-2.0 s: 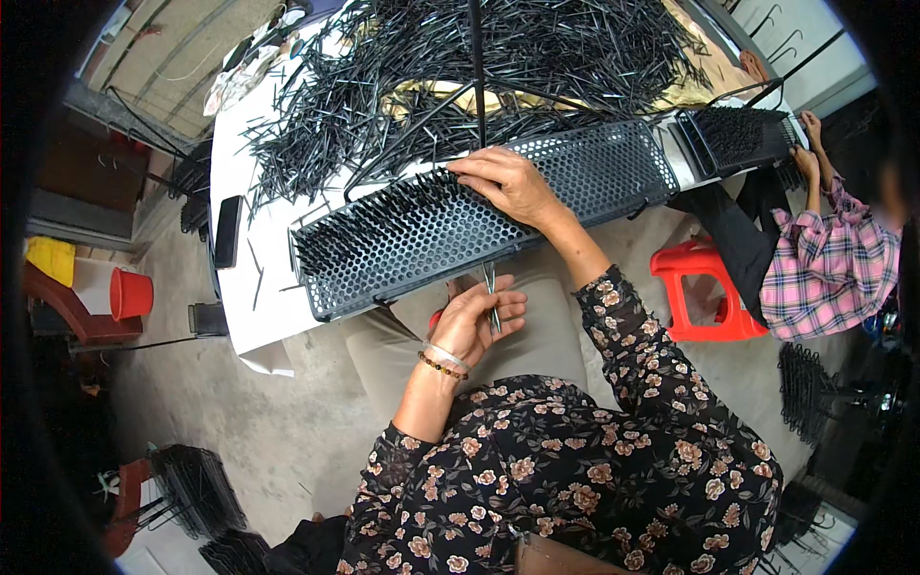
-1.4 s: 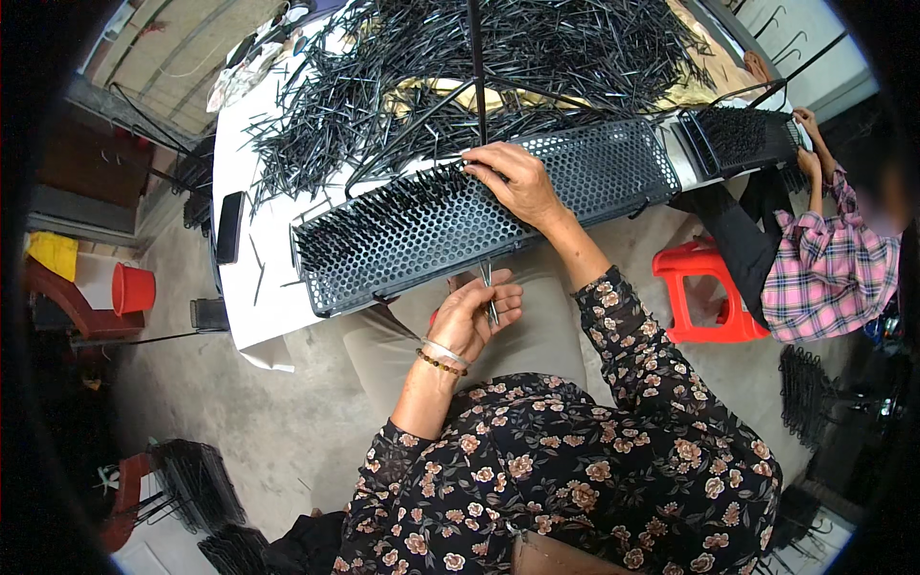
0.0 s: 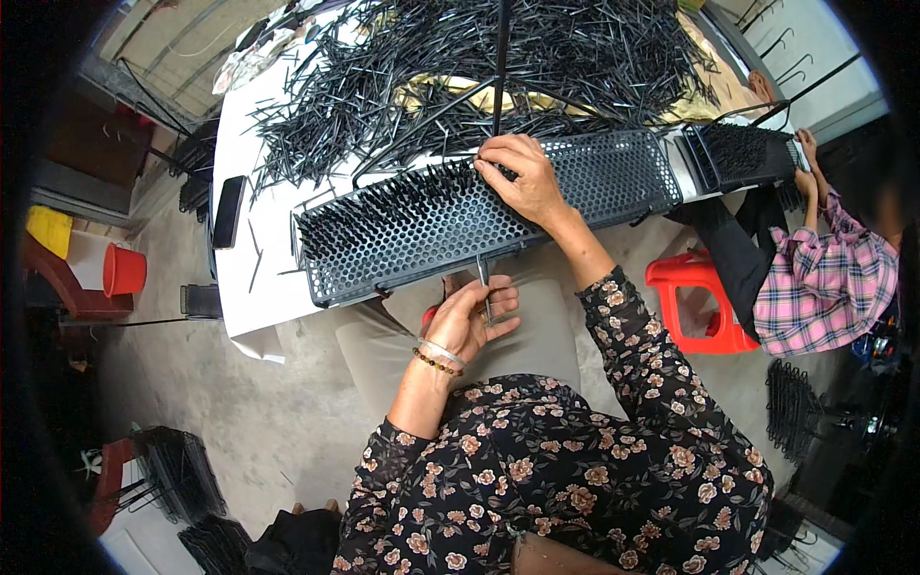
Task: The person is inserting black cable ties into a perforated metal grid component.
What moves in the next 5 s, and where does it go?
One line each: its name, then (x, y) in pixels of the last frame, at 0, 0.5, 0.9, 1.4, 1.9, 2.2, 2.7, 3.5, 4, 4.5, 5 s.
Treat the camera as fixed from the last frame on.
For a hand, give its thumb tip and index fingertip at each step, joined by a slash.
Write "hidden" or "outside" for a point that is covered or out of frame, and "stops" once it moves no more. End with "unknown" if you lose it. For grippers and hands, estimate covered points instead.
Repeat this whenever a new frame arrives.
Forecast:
black perforated metal grid rack: (490, 214) (490, 214) (490, 214) (490, 214) (490, 214) (490, 214) (490, 214) (490, 214) (490, 214) (490, 214) (508, 207)
small bunch of black cable ties: (484, 286) (466, 277) (489, 241) (539, 147) (526, 145) (519, 149) (519, 153) (512, 152) (512, 149) hidden hidden
left hand: (483, 286)/(505, 281) (467, 276)/(489, 271) (473, 274)/(482, 265) (459, 291)/(465, 277) (457, 292)/(461, 278) (455, 292)/(459, 278) (447, 297)/(452, 283) (442, 297)/(445, 284) (371, 298)/(372, 286) (275, 287)/(281, 281) (278, 256)/(298, 250)
right hand: (481, 167)/(485, 158) (468, 219)/(467, 208) (497, 212)/(491, 209) (523, 130)/(521, 124) (510, 130)/(511, 123) (504, 138)/(505, 130) (501, 147)/(501, 140) (495, 144)/(497, 140) (499, 143)/(504, 141) (542, 148)/(541, 144) (690, 156)/(653, 151)

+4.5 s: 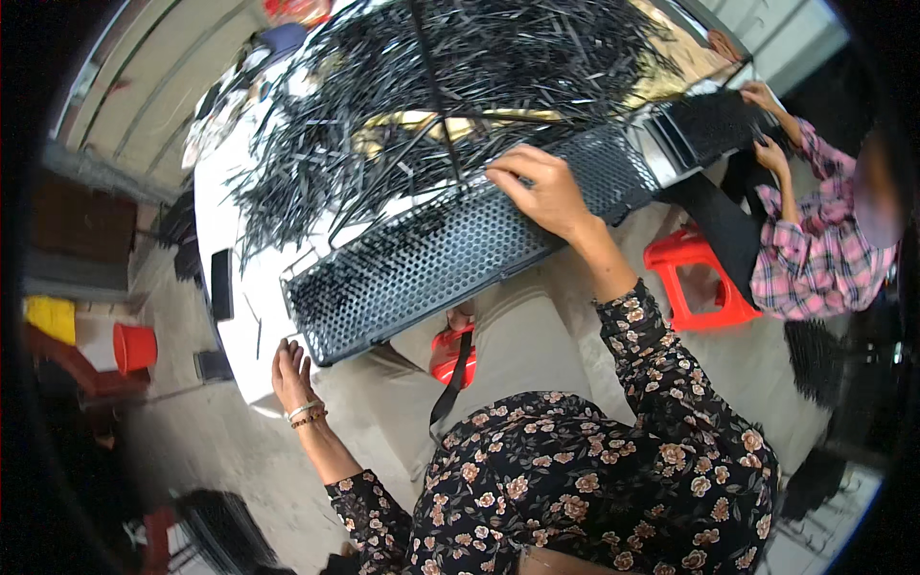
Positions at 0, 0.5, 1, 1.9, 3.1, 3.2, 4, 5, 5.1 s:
black perforated metal grid rack: (469, 244) (486, 234) (489, 232) (461, 251) (460, 247) (457, 247) (467, 240) (454, 240) (455, 238)
left hand: (280, 351)/(284, 342) (276, 321)/(294, 310) (276, 328)/(289, 312) (288, 313)/(299, 301) (279, 316)/(289, 299) (290, 314)/(304, 305) (298, 309)/(299, 295) (270, 313)/(285, 282) (270, 311)/(282, 279)
right hand: (505, 175)/(504, 170) (662, 142)/(624, 143) (664, 139)/(620, 134) (646, 145)/(624, 140) (678, 130)/(645, 118) (673, 139)/(629, 119) (638, 145)/(612, 143) (647, 127)/(625, 131) (650, 126)/(628, 130)

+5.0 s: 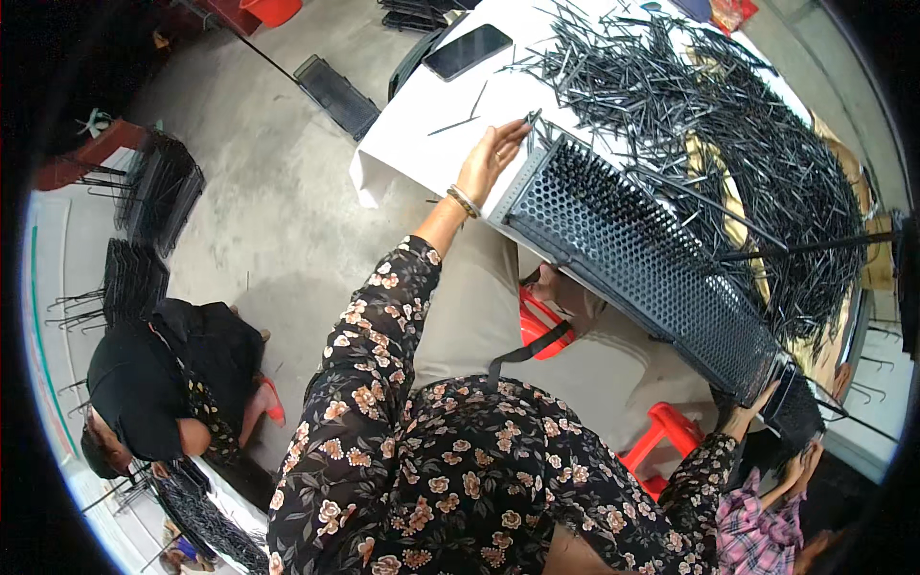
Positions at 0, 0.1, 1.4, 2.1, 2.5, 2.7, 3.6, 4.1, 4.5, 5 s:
black perforated metal grid rack: (647, 269) (649, 269) (657, 270) (650, 285) (648, 274) (655, 279) (653, 290) (661, 291) (661, 282) (673, 292)
left hand: (488, 126)/(521, 124) (491, 125)/(522, 119) (519, 181)/(524, 178) (486, 117)/(498, 93) (528, 128)/(536, 107) (552, 147)/(560, 121) (482, 150)/(496, 153) (480, 155)/(488, 160) (491, 151)/(497, 159) (500, 166)/(505, 169)
right hand: (780, 365)/(767, 347) (781, 368)/(769, 350) (772, 390)/(759, 379) (762, 397)/(754, 386) (770, 396)/(759, 382) (773, 394)/(764, 378) (759, 381)/(748, 363) (735, 375)/(729, 370) (729, 364)/(725, 367) (776, 389)/(767, 369)

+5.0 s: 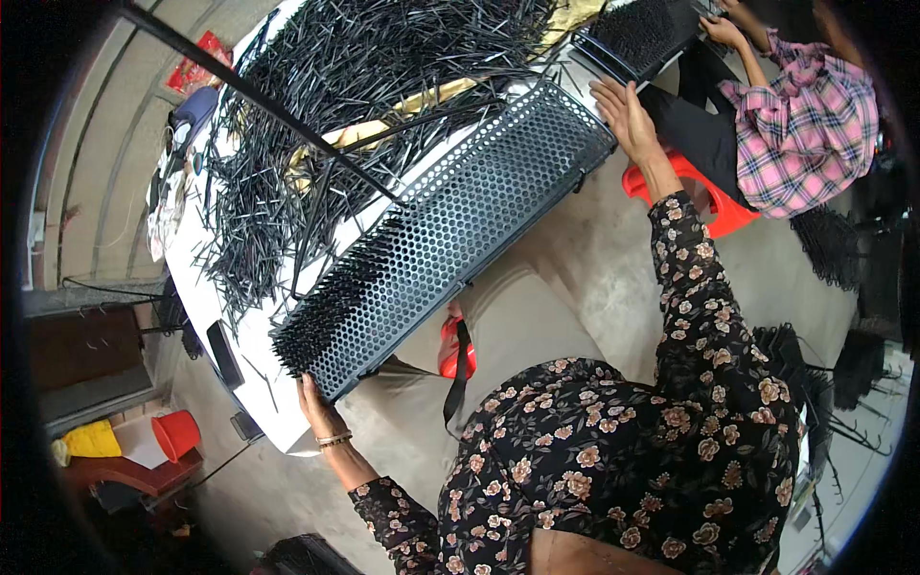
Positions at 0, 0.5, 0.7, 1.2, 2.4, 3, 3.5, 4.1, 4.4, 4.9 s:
black perforated metal grid rack: (436, 240) (418, 262) (414, 266) (408, 261) (410, 258) (443, 228) (472, 226) (305, 375) stops
left hand: (300, 376)/(309, 363) (314, 372)/(313, 360) (316, 371)/(313, 359) (315, 371)/(316, 356) (284, 376)/(290, 345) (288, 409)/(291, 374) (283, 373)/(283, 341) (275, 382)/(274, 344) (292, 388)/(282, 370) (320, 376)/(309, 372)
right hand: (617, 84)/(591, 86) (605, 83)/(573, 87) (612, 76)/(576, 79) (586, 71)/(554, 78) (608, 68)/(585, 74) (659, 68)/(646, 72) (692, 97)/(684, 95) (348, 192)/(331, 179) (259, 349)/(249, 347) (265, 356)/(264, 350)

